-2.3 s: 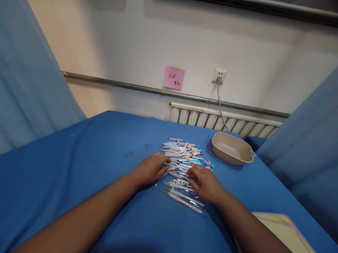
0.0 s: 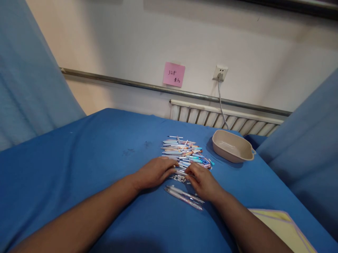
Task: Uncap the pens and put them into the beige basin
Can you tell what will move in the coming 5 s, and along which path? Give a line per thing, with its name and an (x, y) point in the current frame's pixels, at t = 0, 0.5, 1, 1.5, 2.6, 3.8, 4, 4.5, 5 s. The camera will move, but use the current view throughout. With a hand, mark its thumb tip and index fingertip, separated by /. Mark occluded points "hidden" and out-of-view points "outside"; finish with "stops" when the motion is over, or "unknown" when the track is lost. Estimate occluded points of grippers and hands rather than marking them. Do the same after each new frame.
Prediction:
white translucent pen: (186, 195) (186, 195) (186, 195) (186, 195) (179, 189) (182, 177) stops
left hand: (176, 172)/(178, 171) (172, 169)/(176, 170) (167, 167)/(168, 166) (165, 164)/(166, 162) (169, 178)/(173, 174) (176, 178)/(182, 172) (176, 177)/(181, 171) (179, 183)/(184, 167) (177, 179)/(184, 170)
right hand: (187, 178)/(186, 177) (188, 178)/(186, 178) (196, 177)/(194, 178) (206, 179)/(200, 178) (188, 193)/(185, 192) (186, 181)/(185, 182) stops

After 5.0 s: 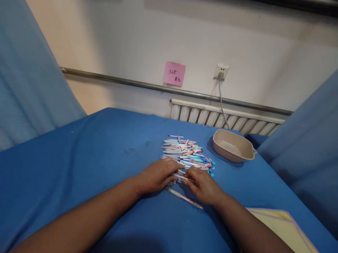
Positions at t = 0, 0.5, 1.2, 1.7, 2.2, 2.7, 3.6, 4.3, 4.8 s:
pink patterned pen: (184, 197) (184, 197) (184, 197) (178, 193) (183, 178) (182, 179) (183, 178) hidden hidden
left hand: (178, 179)/(184, 169) (174, 174)/(175, 175) (171, 174)/(174, 173) (173, 174)/(175, 172) (178, 176)/(176, 178) (177, 175)/(179, 172) unknown
right hand: (186, 180)/(187, 182) (193, 179)/(192, 179) (192, 176)/(191, 179) (183, 199)/(180, 192) (184, 183)/(184, 187) (185, 183)/(185, 186) (185, 181)/(185, 184) (198, 173)/(197, 175) (190, 183)/(188, 185)

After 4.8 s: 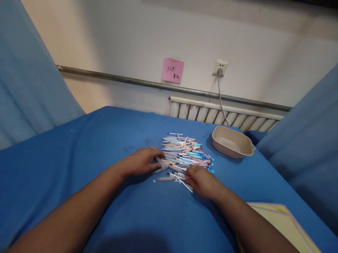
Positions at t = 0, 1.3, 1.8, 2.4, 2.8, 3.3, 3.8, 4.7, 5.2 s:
left hand: (161, 166)/(166, 161) (166, 157)/(169, 155) (165, 157)/(168, 157) (167, 158)/(169, 158) (202, 137)/(200, 137) (131, 96)/(167, 130) (152, 95)/(162, 120) (168, 101)/(168, 123) (172, 144)/(167, 157)
right hand: (189, 179)/(187, 181) (205, 176)/(212, 182) (196, 169)/(198, 176) (206, 151)/(207, 158) (250, 102)/(235, 116) outside/(265, 127) (264, 103)/(237, 124) (235, 106)/(223, 124) (224, 149)/(224, 146)

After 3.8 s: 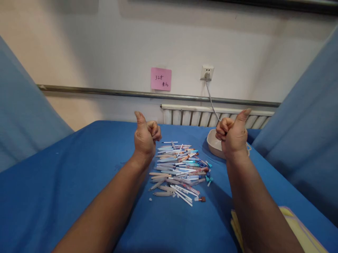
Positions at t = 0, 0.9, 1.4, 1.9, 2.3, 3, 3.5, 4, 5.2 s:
beige basin: (218, 144) (218, 144) (228, 144) (232, 156) stops
thin white pen refill: hidden hidden hidden hidden hidden hidden (190, 183) (190, 179) (193, 177)
translucent grey pen grip section: (163, 194) (163, 194) (163, 194) (163, 194) (163, 194) (163, 194) (163, 194) (168, 196) (171, 184)
left hand: (137, 112)/(152, 136) (155, 116)/(158, 137) (166, 158)/(162, 173) (160, 170)/(156, 183) (162, 173)/(158, 179) (162, 179)/(158, 184) (165, 194)/(162, 195) (167, 199)/(166, 196) (171, 189)/(174, 187)
right hand: (252, 109)/(229, 131) (224, 113)/(215, 132) (221, 154)/(221, 150) (240, 173)/(236, 171) (187, 175)/(185, 177) (191, 195)/(187, 196) (190, 183)/(189, 185) (189, 178)/(190, 180) (196, 171)/(197, 178)

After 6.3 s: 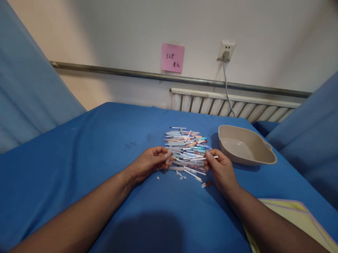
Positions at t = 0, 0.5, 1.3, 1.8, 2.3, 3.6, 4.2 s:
thin white pen refill: (203, 159) (194, 165) (187, 166) (191, 164) (192, 163) (196, 161) (196, 161)
translucent grey pen grip section: (169, 155) (169, 161) (170, 164) (180, 163) (175, 161) (172, 158) (172, 158)
left hand: (172, 155)/(170, 156) (175, 161)/(171, 163) (174, 165)/(172, 167) (177, 167)/(178, 164) (176, 164)/(176, 161) (178, 163)/(172, 160) (177, 163)/(173, 160)
right hand: (208, 153)/(207, 160) (195, 164)/(194, 166) (195, 167)/(193, 169) (195, 165)/(192, 167) (196, 163)/(193, 165) (197, 159)/(198, 162) (198, 159)/(198, 162)

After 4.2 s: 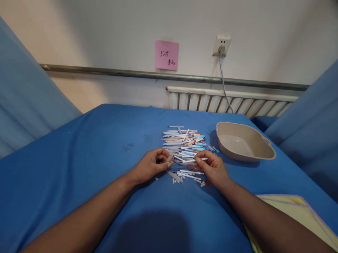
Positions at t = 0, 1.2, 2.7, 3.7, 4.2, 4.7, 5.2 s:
thin white pen refill: (194, 160) (193, 161) (194, 160) (196, 158) (190, 163) (180, 175) (182, 161)
translucent grey pen grip section: (169, 159) (169, 163) (171, 162) (170, 161) (172, 165) (170, 177) (173, 167)
left hand: (175, 164)/(170, 161) (174, 161)/(174, 160) (173, 165)/(177, 163) (174, 163)/(176, 162) (176, 168)/(178, 167) (183, 179)/(189, 177) (178, 167)/(183, 166)
right hand: (196, 159)/(196, 162) (196, 160)/(194, 162) (196, 158)/(195, 160) (198, 156)/(197, 158) (192, 162)/(191, 163) (183, 189)/(179, 160) (206, 161)/(206, 164)

